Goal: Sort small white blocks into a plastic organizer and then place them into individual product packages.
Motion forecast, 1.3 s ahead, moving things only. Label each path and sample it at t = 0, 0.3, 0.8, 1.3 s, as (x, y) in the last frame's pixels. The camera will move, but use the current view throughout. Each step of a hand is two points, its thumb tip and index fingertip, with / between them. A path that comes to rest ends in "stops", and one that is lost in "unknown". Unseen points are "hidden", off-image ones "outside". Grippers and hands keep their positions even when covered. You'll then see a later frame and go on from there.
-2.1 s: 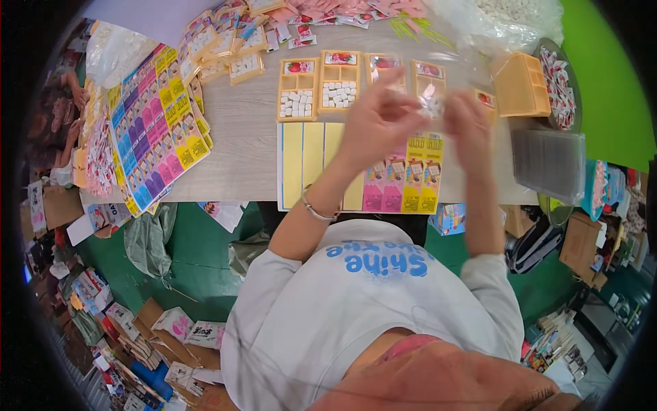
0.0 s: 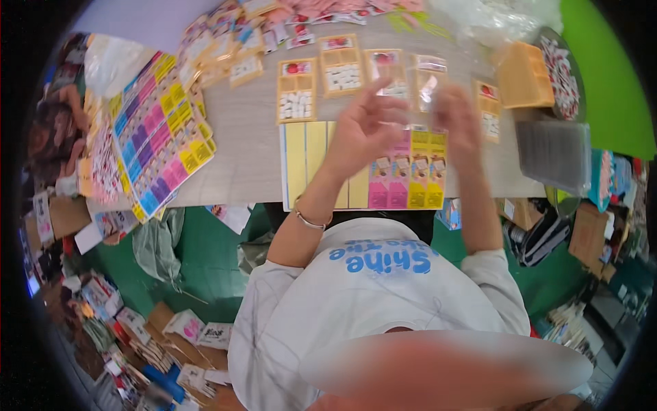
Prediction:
clear plastic lid: (419, 95) (301, 89) (301, 83) (298, 90)
left hand: (391, 110)/(388, 91) (291, 79)/(274, 78) (315, 92)/(300, 67) (363, 134)/(358, 129)
right hand: (454, 102)/(444, 99) (313, 86)/(323, 85) (395, 132)/(398, 120) (385, 142)/(375, 129)

